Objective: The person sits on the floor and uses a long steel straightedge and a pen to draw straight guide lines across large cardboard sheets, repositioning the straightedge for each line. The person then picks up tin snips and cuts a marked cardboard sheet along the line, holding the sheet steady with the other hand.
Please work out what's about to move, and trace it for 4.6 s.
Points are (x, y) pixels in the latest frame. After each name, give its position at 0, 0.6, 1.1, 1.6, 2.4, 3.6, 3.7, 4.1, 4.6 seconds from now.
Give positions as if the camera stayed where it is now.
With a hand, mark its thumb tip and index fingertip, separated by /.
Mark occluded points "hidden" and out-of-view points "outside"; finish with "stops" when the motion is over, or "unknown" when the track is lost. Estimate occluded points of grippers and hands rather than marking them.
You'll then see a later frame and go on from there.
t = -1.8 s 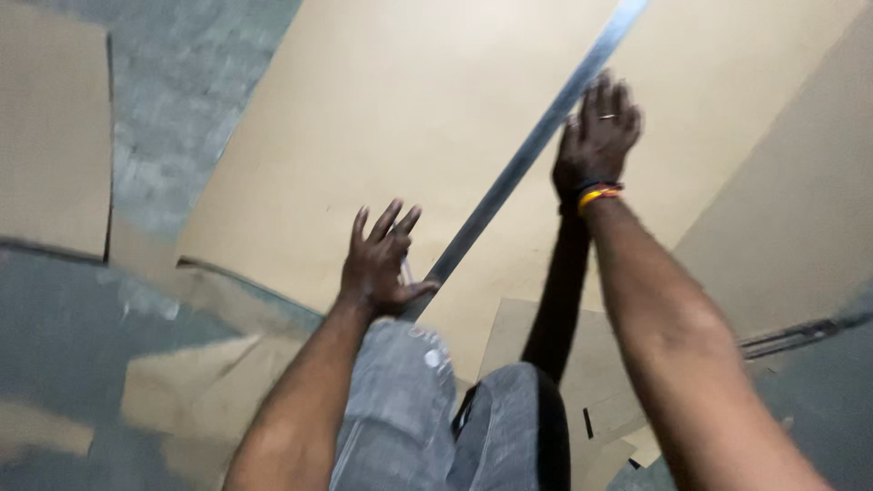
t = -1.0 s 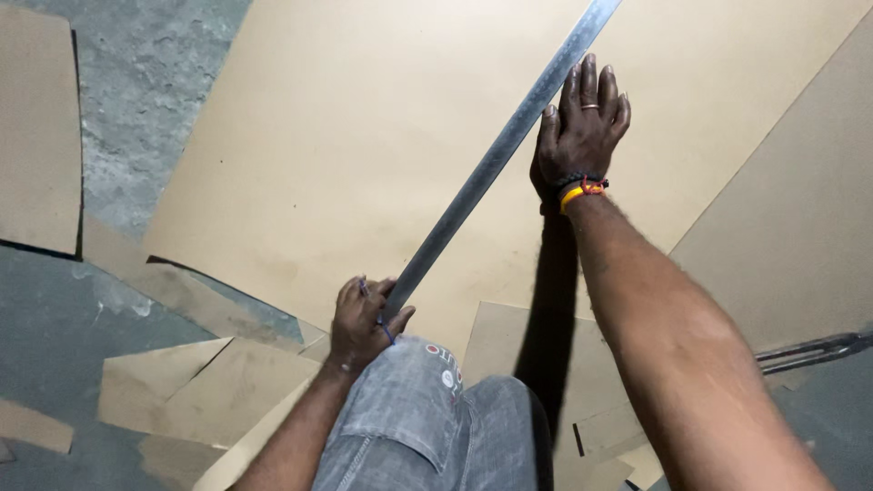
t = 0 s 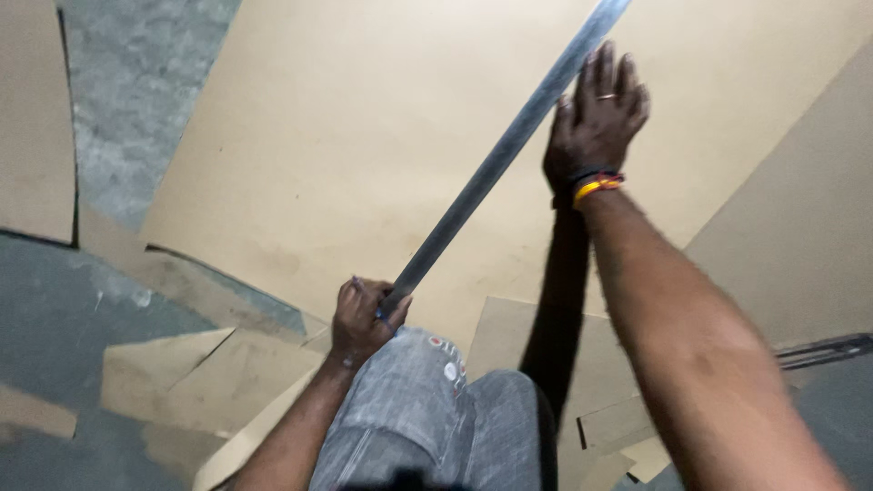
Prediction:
long steel ruler: (518, 134) (469, 182) (469, 182) (519, 133) (517, 133) (469, 184) (471, 183) (479, 182) (497, 183)
blue pen: (374, 306) (371, 307) (372, 309) (370, 310) (371, 310) (372, 306) (373, 304) (350, 233) (355, 217)
left hand: (406, 300)/(389, 287) (402, 303)/(383, 291) (401, 304)/(381, 294) (404, 305)/(383, 293) (404, 302)/(385, 287) (404, 303)/(386, 293) (407, 303)/(382, 289) (403, 296)/(356, 233) (398, 296)/(364, 221)
right hand: (563, 104)/(594, 59) (575, 104)/(582, 76) (568, 106)/(576, 81) (564, 103)/(593, 55) (566, 99)/(596, 51) (580, 106)/(586, 69) (576, 105)/(583, 84) (565, 105)/(574, 80) (568, 106)/(571, 83)

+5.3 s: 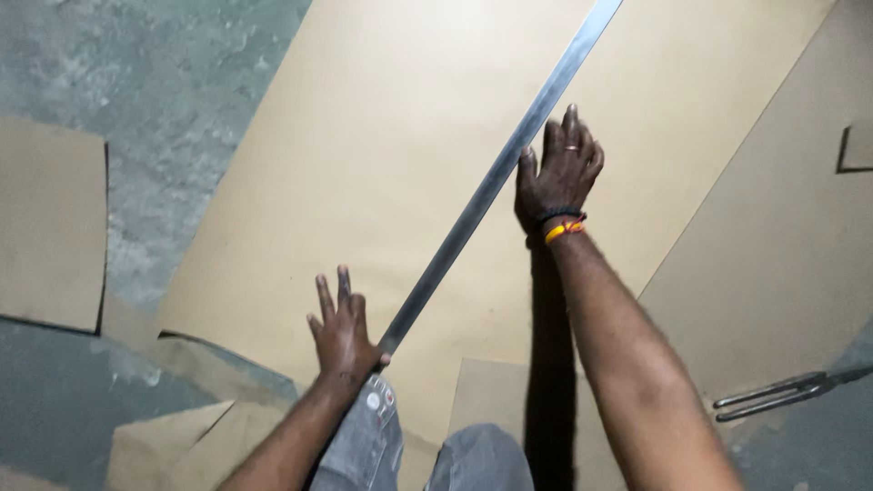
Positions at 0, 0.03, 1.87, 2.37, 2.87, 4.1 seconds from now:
long steel ruler: (507, 164) (507, 164) (507, 164) (532, 52) (499, 151) (425, 276)
blue pen: (346, 295) (345, 293) outside outside outside (261, 192)
large tan cardboard sheet: (457, 150) (457, 150) (535, 52) (456, 120) (484, 84) (377, 206)
left hand: (387, 356)/(357, 303) (387, 357)/(357, 303) outside (361, 1)/outside (369, 27)/(367, 9) (313, 180)/(290, 157)
right hand: (523, 153)/(553, 118) (531, 139)/(562, 102) outside (581, 23)/outside (540, 96)/(586, 37) (477, 218)/(508, 168)

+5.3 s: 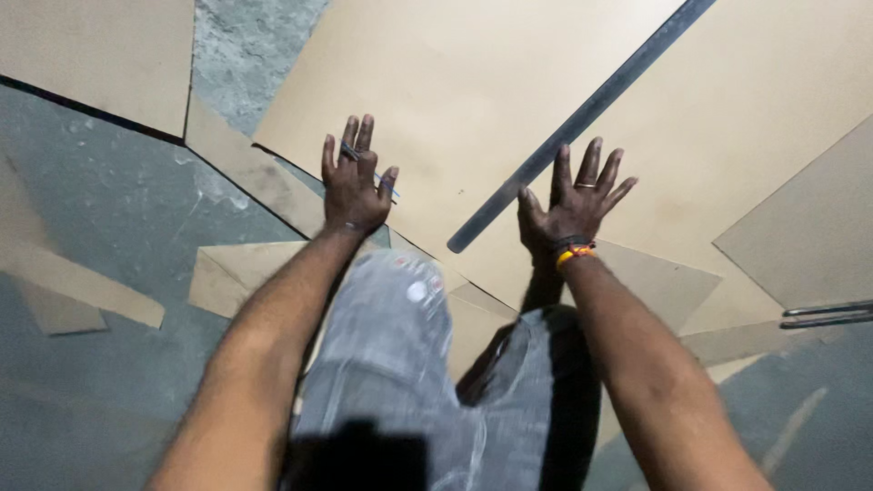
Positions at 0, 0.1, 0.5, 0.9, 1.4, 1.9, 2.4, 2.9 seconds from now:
long steel ruler: (589, 112) (589, 112) (589, 112) (563, 98) (564, 110) (559, 114) (557, 113) (553, 119)
blue pen: (371, 169) (370, 167) (374, 160) (446, 267) (424, 281) stops
left hand: (392, 168)/(375, 158) (392, 171)/(375, 163) (394, 161)/(376, 144) (460, 265)/(456, 252) (442, 277)/(433, 271) (443, 275)/(432, 278) (439, 274)/(434, 276) (435, 278)/(437, 277)
right hand: (521, 194)/(562, 148) (520, 191)/(564, 144) (518, 191)/(565, 141) (506, 192)/(550, 142) (505, 203)/(537, 159) stops

